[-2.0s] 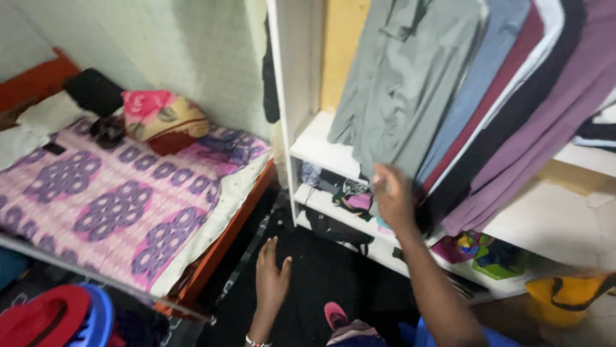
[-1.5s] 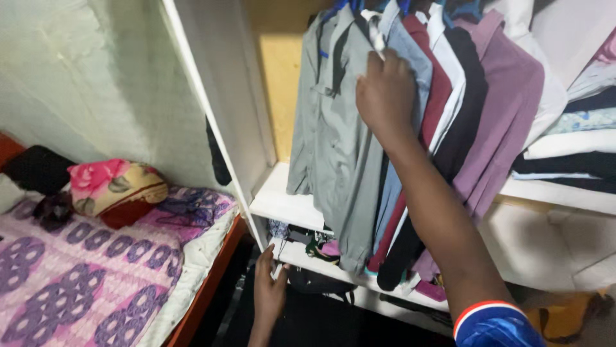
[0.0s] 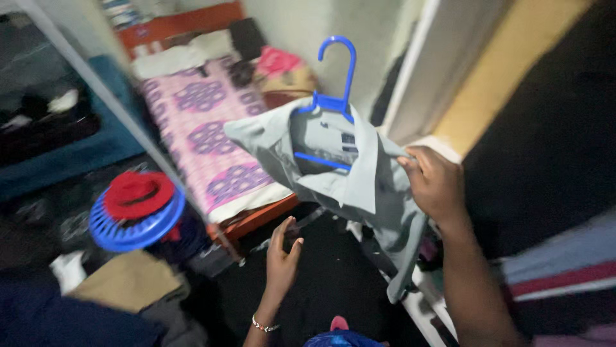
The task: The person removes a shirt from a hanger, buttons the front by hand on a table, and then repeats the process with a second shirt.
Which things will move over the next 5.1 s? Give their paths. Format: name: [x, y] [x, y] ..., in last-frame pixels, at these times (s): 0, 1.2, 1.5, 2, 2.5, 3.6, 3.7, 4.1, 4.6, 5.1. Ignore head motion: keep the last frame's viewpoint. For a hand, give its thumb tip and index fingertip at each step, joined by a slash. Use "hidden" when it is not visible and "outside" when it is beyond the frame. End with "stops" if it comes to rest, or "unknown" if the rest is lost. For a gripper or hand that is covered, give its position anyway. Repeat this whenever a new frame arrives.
grey button-up shirt: [346, 183] outside outside outside outside outside outside outside outside outside
blue plastic hanger: [329, 111] [129, 344] outside outside outside outside stops
left hand: [301, 240]/[291, 217] outside outside outside outside outside outside outside outside outside
right hand: [400, 158]/[407, 151] [198, 275]/[192, 269] [200, 295]/[188, 299] outside outside outside outside outside outside outside

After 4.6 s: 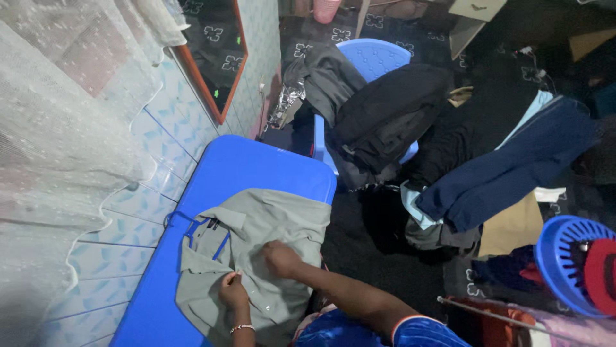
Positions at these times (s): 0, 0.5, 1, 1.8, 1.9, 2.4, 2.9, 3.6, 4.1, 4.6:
left hand: [239, 267]/[235, 267] [240, 269]/[238, 267] [238, 268]/[237, 266] [242, 272]/[239, 265] [241, 269]/[237, 264] [241, 269]/[237, 267] [249, 291]/[248, 291] [252, 287]/[250, 284] [249, 289]/[248, 284] [248, 289]/[246, 288]
right hand: [269, 262]/[263, 256] [230, 267]/[229, 269] [236, 274]/[236, 269] [238, 274]/[243, 269] [239, 272]/[242, 272] [247, 278]/[242, 275] [256, 288]/[253, 284] [252, 293]/[259, 295] [252, 291]/[258, 287] [254, 294]/[255, 289]

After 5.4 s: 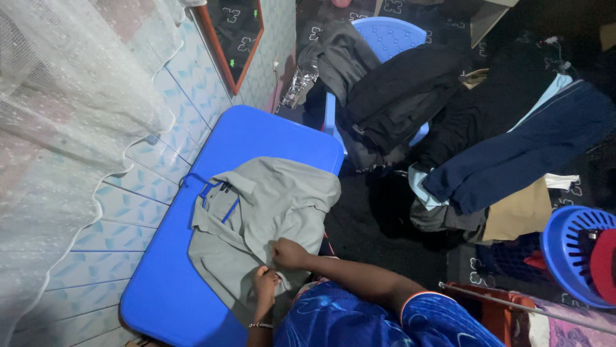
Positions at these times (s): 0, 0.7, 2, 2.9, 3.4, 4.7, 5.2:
grey button-up shirt: [262, 224] [264, 225] [263, 224] [263, 225] [263, 222] [260, 207] [259, 209]
left hand: [276, 265]/[275, 264] [274, 264]/[274, 263] [274, 265]/[273, 267] [273, 264]/[272, 264] [270, 269]/[260, 257] [240, 225]/[233, 222] [264, 232]/[262, 234]
right hand: [274, 255]/[274, 251] [277, 270]/[281, 270] [275, 266]/[278, 262] [270, 262]/[274, 262] [292, 244]/[292, 243] [273, 198]/[265, 181] [279, 224]/[275, 217]

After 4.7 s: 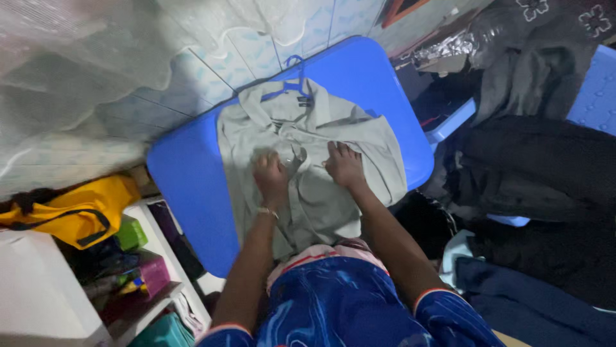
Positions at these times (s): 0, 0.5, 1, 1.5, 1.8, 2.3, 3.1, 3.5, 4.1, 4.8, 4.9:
left hand: [279, 163]/[276, 155] [293, 184]/[291, 183] [297, 191]/[296, 191] [284, 196]/[284, 196] [281, 196]/[281, 197] [289, 214]/[286, 215] [288, 218]/[286, 220] [286, 206]/[286, 204] [288, 205]/[287, 199] [291, 213]/[290, 215] [291, 213]/[290, 216]
right hand: [325, 165]/[332, 143] [311, 190]/[313, 181] [298, 196]/[295, 198] [290, 193]/[293, 195] [285, 198]/[285, 195] [291, 214]/[292, 213] [291, 222]/[292, 221] [290, 223]/[293, 217] [292, 218]/[296, 218] stops

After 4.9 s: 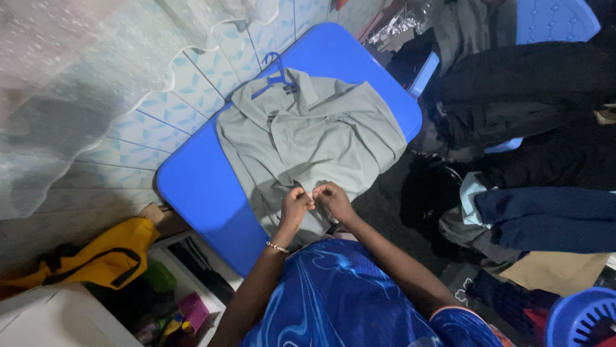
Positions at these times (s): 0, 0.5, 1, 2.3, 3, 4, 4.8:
grey button-up shirt: [306, 145] [305, 142] [304, 140] [306, 142] [308, 140] [301, 167] [302, 164]
left hand: [310, 193]/[310, 197] [310, 192]/[310, 192] [304, 188]/[303, 187] [308, 189]/[305, 187] [312, 205]/[312, 191] [235, 255]/[230, 264] [263, 185]/[258, 182]
right hand: [316, 193]/[316, 192] [315, 196]/[317, 193] [309, 195]/[306, 187] [312, 190]/[316, 189] [342, 181]/[342, 177] [330, 177]/[334, 169] [293, 130]/[285, 122]

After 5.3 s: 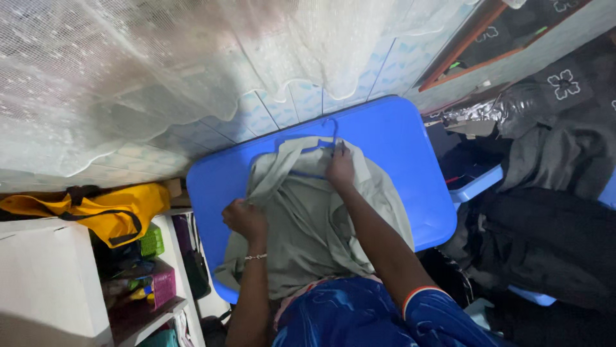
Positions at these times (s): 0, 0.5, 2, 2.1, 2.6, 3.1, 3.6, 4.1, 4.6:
grey button-up shirt: [313, 220] [316, 224] [313, 232] [313, 232] [313, 232] [313, 232] [313, 232] hidden hidden
blue plastic hanger: [325, 149] [332, 167] [278, 251] [276, 257] [316, 272] outside outside outside outside
left hand: [251, 207]/[242, 204] [292, 201]/[288, 189] [204, 212]/[218, 211] [199, 214]/[215, 213] [275, 234]/[285, 232] [318, 285]/[323, 283] outside outside outside
right hand: [335, 157]/[340, 141] [337, 170]/[344, 162] [338, 236]/[340, 230] [338, 244]/[339, 236] [371, 286]/[361, 287] outside outside outside outside

